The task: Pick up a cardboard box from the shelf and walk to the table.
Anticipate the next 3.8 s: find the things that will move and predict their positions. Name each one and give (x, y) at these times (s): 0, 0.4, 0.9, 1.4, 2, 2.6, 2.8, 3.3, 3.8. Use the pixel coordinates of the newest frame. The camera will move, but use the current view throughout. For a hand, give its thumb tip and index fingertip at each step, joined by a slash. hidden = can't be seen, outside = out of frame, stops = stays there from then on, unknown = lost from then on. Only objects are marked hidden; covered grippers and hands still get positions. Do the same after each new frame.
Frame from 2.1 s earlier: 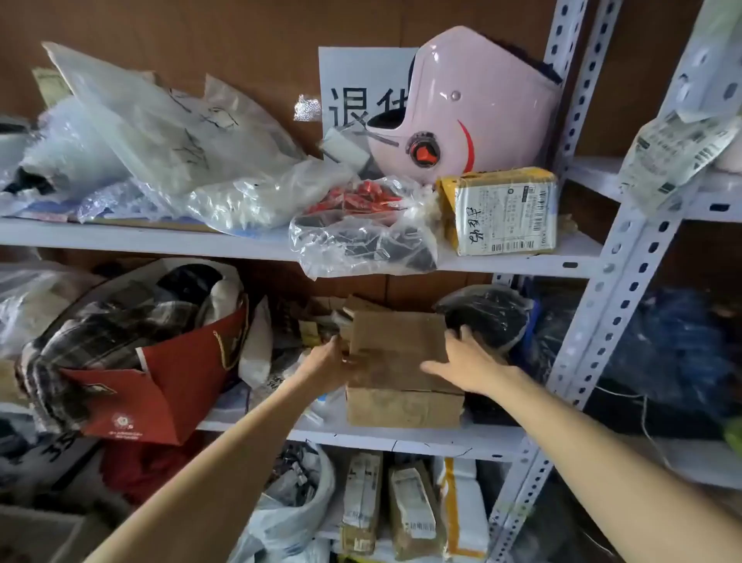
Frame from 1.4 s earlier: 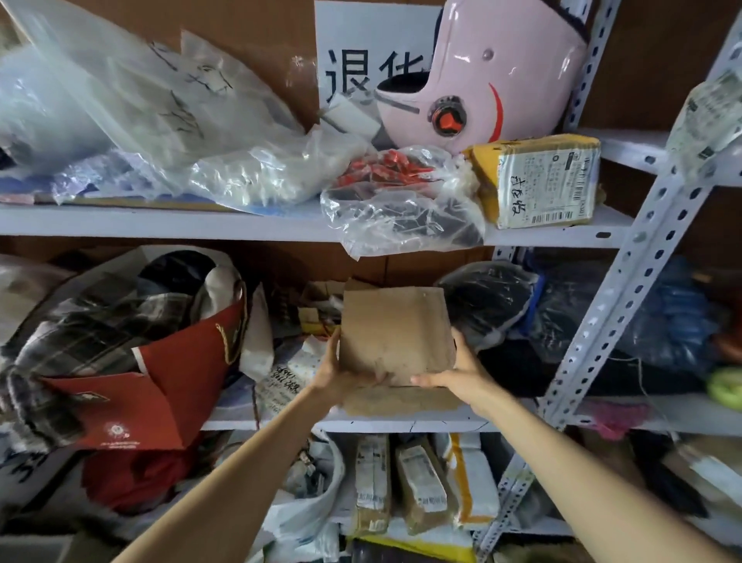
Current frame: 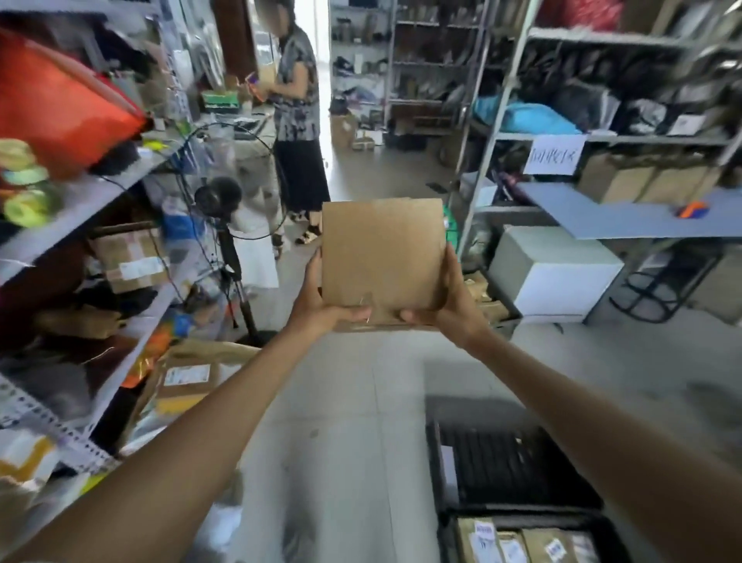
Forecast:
brown cardboard box: (384, 263) (418, 223) (461, 202) (533, 174) (632, 166) outside outside outside outside
left hand: (372, 314)/(328, 248) (402, 254)/(380, 206) (445, 220)/(435, 189) (512, 185)/(512, 161) (605, 172)/(619, 152) (721, 191)/(736, 172) outside outside outside
right hand: (397, 319)/(448, 249) (427, 263)/(470, 221) (459, 228)/(502, 204) (527, 195)/(571, 180) (617, 186)/(669, 173) (732, 195)/outside outside outside outside

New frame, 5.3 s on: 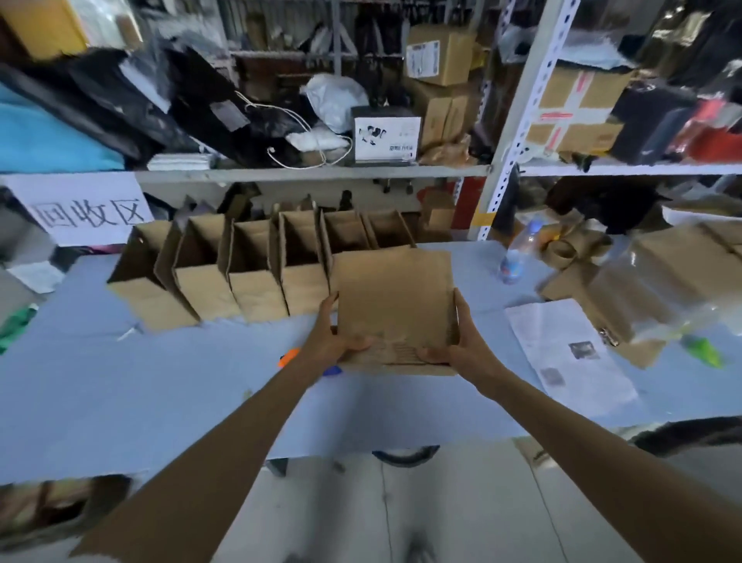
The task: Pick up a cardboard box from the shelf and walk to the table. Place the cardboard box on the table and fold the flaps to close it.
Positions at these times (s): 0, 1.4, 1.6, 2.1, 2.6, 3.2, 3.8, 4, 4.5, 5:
brown cardboard box: (394, 309) (202, 327) (197, 325) (187, 338) (195, 341) (198, 341) (196, 340) (194, 340) (195, 341) (200, 346)
left hand: (374, 340)/(342, 294) (165, 315)/(155, 316) (156, 327)/(147, 302) (150, 341)/(150, 313) (151, 340)/(152, 315) (155, 339)/(149, 314) (159, 335)/(154, 318) (161, 327)/(156, 322) (166, 353)/(165, 330) (167, 360)/(160, 328)
right hand: (419, 350)/(453, 289) (214, 352)/(174, 316) (220, 335)/(175, 313) (204, 351)/(187, 316) (241, 321)/(249, 302) (243, 329)/(253, 299) (230, 328)/(240, 308) (221, 323)/(237, 310) (227, 345)/(237, 323) (232, 350)/(245, 318)

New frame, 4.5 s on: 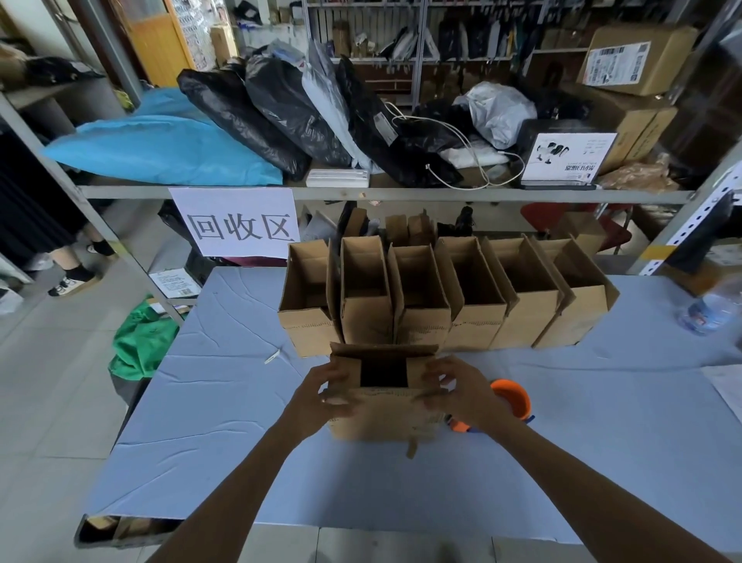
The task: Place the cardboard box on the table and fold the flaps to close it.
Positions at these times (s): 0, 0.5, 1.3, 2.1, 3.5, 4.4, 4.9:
brown cardboard box: (384, 391) (384, 395) (384, 396) (385, 395) (396, 395) (406, 396) (406, 392)
orange and blue tape dispenser: (499, 405) (499, 405) (499, 405) (499, 405) (499, 405) (498, 407) (502, 387)
left hand: (360, 405)/(346, 373) (350, 408)/(341, 370) (348, 399)/(346, 377) (352, 385)/(337, 357) (347, 383)/(341, 362) (357, 390)/(351, 368) (360, 389)/(355, 368)
right hand: (422, 401)/(425, 372) (420, 404)/(428, 365) (421, 400)/(421, 379) (427, 387)/(428, 369) (436, 379)/(444, 361) (481, 416)/(493, 415) (515, 410)/(513, 403)

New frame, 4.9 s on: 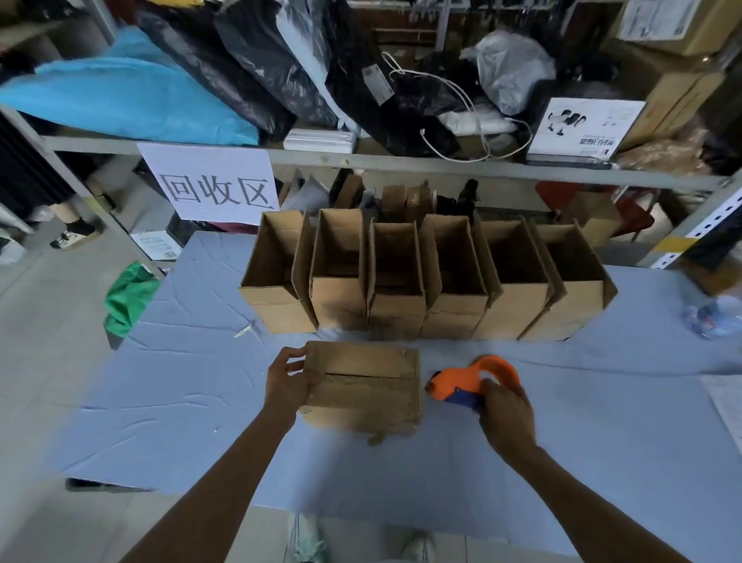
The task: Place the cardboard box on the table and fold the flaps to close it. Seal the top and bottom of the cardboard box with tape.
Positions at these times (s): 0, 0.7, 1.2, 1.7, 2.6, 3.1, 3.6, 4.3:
orange and blue tape dispenser: (472, 384) (367, 354) (370, 352) (362, 352) (351, 364) stops
left hand: (318, 377)/(313, 355) (330, 369)/(326, 349) (327, 320)/(337, 340) (329, 334)/(332, 337) (317, 354)/(316, 364) (292, 363)/(298, 366) (306, 369)/(307, 372) (303, 355)/(308, 359)
right hand: (484, 410)/(482, 402) (387, 388)/(384, 349) (387, 381)/(389, 334) (365, 381)/(378, 334) (353, 387)/(355, 340) (346, 390)/(355, 343) (343, 388)/(354, 346) (347, 383)/(357, 341)

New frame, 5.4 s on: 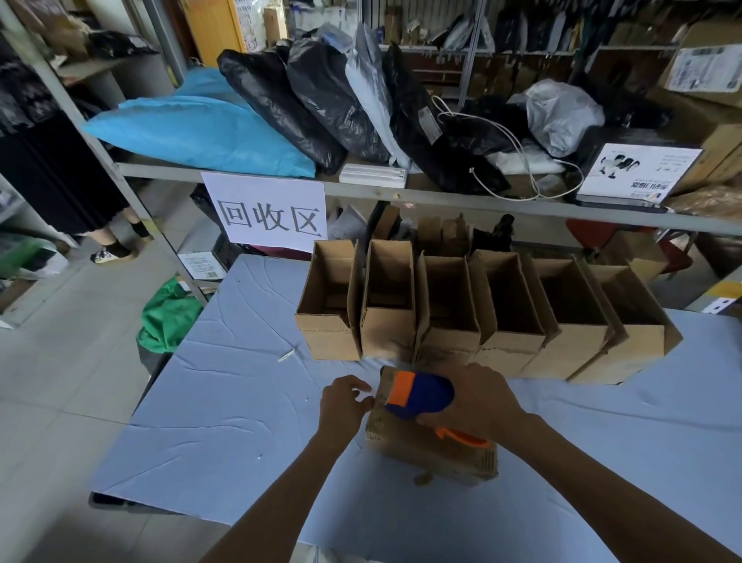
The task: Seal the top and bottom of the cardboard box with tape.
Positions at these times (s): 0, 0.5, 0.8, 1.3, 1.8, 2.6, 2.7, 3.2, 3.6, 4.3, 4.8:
brown cardboard box: (429, 434) (430, 435) (432, 435) (429, 425) (415, 419) (404, 417) (404, 416) (409, 418) (410, 418) (411, 416) (352, 403)
orange and blue tape dispenser: (424, 398) (426, 400) (428, 404) (500, 416) (493, 416) (478, 408) (480, 409) (482, 408) (486, 409) (529, 422) (456, 411)
left hand: (374, 396)/(369, 391) (371, 384)/(374, 381) (371, 384)/(378, 385) (386, 383)/(381, 393) (368, 384)/(359, 382) (414, 404)/(420, 400) (421, 399)/(422, 399) (411, 395)/(427, 395) (409, 393)/(417, 402) (434, 408)/(430, 397) (392, 400)/(406, 391)
right hand: (410, 409)/(419, 366) (410, 413)/(420, 368) (407, 411)/(419, 371) (482, 424)/(490, 379) (473, 430)/(480, 381) (455, 418)/(463, 373) (457, 418)/(464, 373) (457, 417)/(462, 373) (469, 420)/(470, 380) (505, 436)/(503, 394) (432, 429)/(437, 399)

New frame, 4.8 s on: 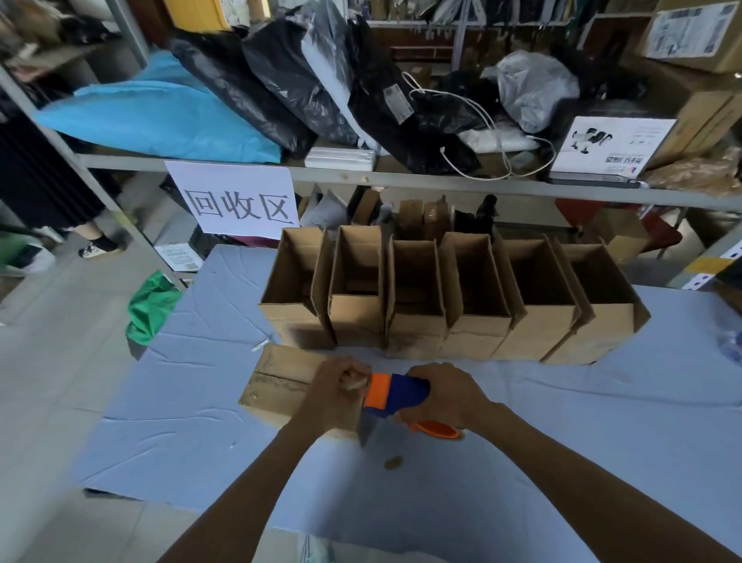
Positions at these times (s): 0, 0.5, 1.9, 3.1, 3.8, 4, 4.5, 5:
brown cardboard box: (304, 392) (309, 390) (308, 388) (311, 397) (335, 398) (337, 399) (338, 400) (329, 411)
orange and blue tape dispenser: (403, 398) (440, 409) (456, 391) (446, 409) stops
left hand: (356, 387)/(367, 378) (361, 395)/(366, 376) (372, 388)/(356, 354) (269, 372)/(255, 388) (272, 374)/(270, 392) (282, 383)/(279, 396) (284, 386)/(281, 393) (298, 387)/(277, 358)
right hand: (392, 416)/(401, 385) (431, 426)/(436, 392) (460, 425)/(460, 377) (353, 389)/(370, 392) (375, 370)/(388, 378) (376, 373)/(395, 379) (375, 374)/(390, 383) (375, 381)/(378, 393)

